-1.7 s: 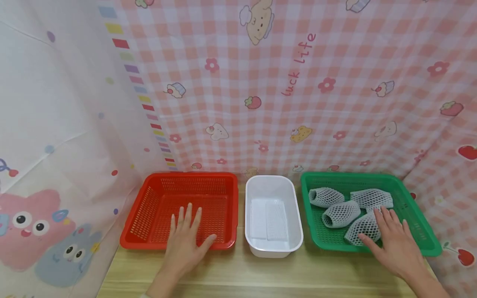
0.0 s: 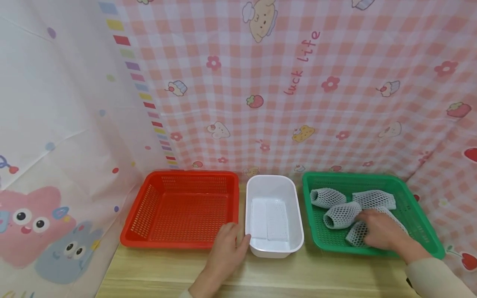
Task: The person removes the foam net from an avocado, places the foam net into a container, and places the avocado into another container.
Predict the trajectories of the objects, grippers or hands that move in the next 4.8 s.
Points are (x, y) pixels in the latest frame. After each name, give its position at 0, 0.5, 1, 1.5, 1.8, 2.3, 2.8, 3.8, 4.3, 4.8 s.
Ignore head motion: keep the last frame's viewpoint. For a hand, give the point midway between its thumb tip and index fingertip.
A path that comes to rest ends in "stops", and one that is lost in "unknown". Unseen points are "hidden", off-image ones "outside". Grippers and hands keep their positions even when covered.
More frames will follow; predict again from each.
dark green avocado: (361, 232) (360, 233) (361, 234) (361, 235) (361, 234) (364, 227) (369, 222) (366, 227) (359, 234) (350, 242)
white foam net: (359, 233) (357, 234) (358, 234) (358, 236) (358, 235) (361, 228) (365, 222) (362, 226) (355, 233) (347, 241)
right hand: (356, 225) (353, 227) (354, 227) (354, 227) (355, 226) (358, 223) (360, 219) (356, 221) (348, 228) (340, 234)

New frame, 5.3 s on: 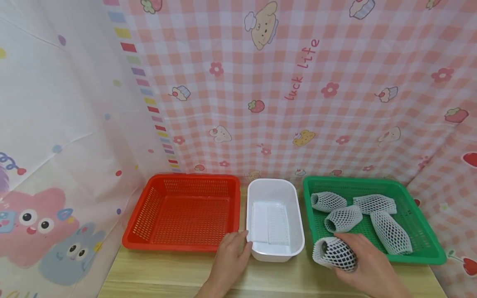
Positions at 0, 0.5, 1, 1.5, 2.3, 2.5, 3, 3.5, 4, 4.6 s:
dark green avocado: (339, 254) (328, 265) (316, 275) (306, 281) (285, 283) stops
white foam net: (335, 253) (324, 264) (312, 275) (303, 281) (282, 283) (279, 283) (280, 283) (284, 283) (286, 283) (288, 283)
left hand: (249, 233) (246, 240) (251, 257) (256, 269) (256, 271) (257, 274) (262, 275) (264, 274) (267, 274) (272, 276)
right hand: (329, 246) (316, 257) (303, 267) (294, 273) (276, 276) (273, 276) (274, 275) (281, 277) (285, 279) (289, 278)

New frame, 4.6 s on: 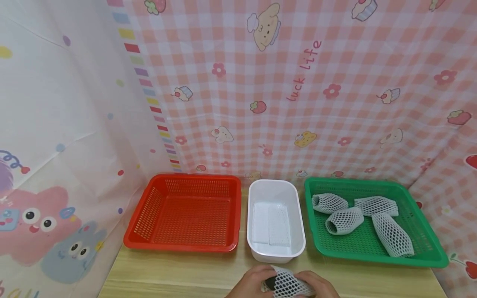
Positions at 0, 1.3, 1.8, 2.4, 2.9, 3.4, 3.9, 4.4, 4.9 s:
dark green avocado: (282, 284) (282, 286) (277, 286) (268, 286) (262, 286) (254, 280) (245, 268) (236, 253) (228, 240)
white foam net: (288, 284) (289, 285) (289, 285) (290, 286) (292, 286) (294, 282) (296, 273) (293, 256) (290, 233)
left hand: (273, 277) (281, 281) (279, 280) (273, 282) (267, 281) (259, 275) (246, 264) (238, 250) (230, 236)
right hand: (289, 279) (292, 282) (294, 282) (296, 282) (298, 282) (301, 278) (306, 271) (303, 254) (298, 233)

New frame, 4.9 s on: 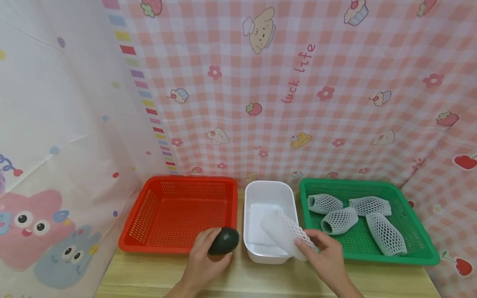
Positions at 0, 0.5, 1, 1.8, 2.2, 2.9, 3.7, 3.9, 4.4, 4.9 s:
dark green avocado: (224, 241) (219, 233) (214, 226) (212, 224) (211, 223) (211, 225) (213, 229) (214, 229) (215, 231) (214, 233)
white foam net: (286, 233) (278, 221) (271, 213) (257, 226) stops
left hand: (226, 237) (222, 229) (217, 222) (215, 220) (214, 219) (213, 220) (215, 226) (214, 226) (216, 229) (216, 230)
right hand: (294, 233) (283, 220) (275, 212) (264, 212) (266, 212) (294, 205) (350, 212) (359, 213) (369, 218) (372, 225)

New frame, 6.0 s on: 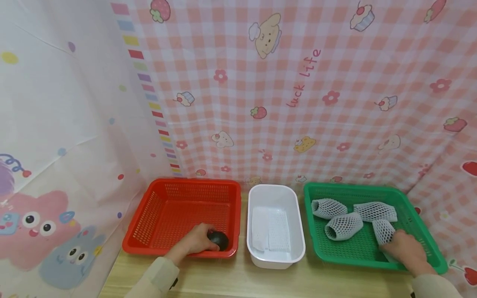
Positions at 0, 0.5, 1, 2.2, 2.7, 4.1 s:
dark green avocado: (386, 235) (388, 232) (394, 229) (381, 230) (370, 235) (322, 274)
white foam net: (385, 233) (387, 229) (392, 227) (379, 226) (368, 232) (320, 273)
left hand: (219, 236) (215, 235) (212, 230) (214, 218) (216, 219) (239, 244)
right hand: (382, 242) (383, 235) (388, 230) (371, 224) (358, 230) (310, 261)

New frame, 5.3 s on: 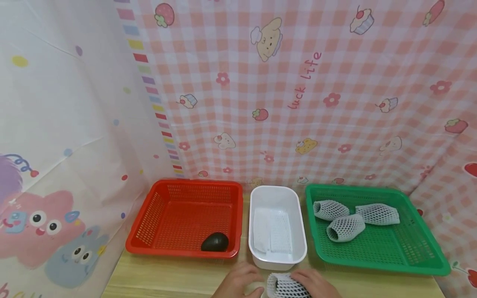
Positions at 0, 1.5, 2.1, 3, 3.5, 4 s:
dark green avocado: (291, 289) (284, 289) (284, 289) (281, 290) (280, 291) (274, 290)
left hand: (262, 278) (266, 282) (275, 284) (280, 285) (281, 286) (275, 287)

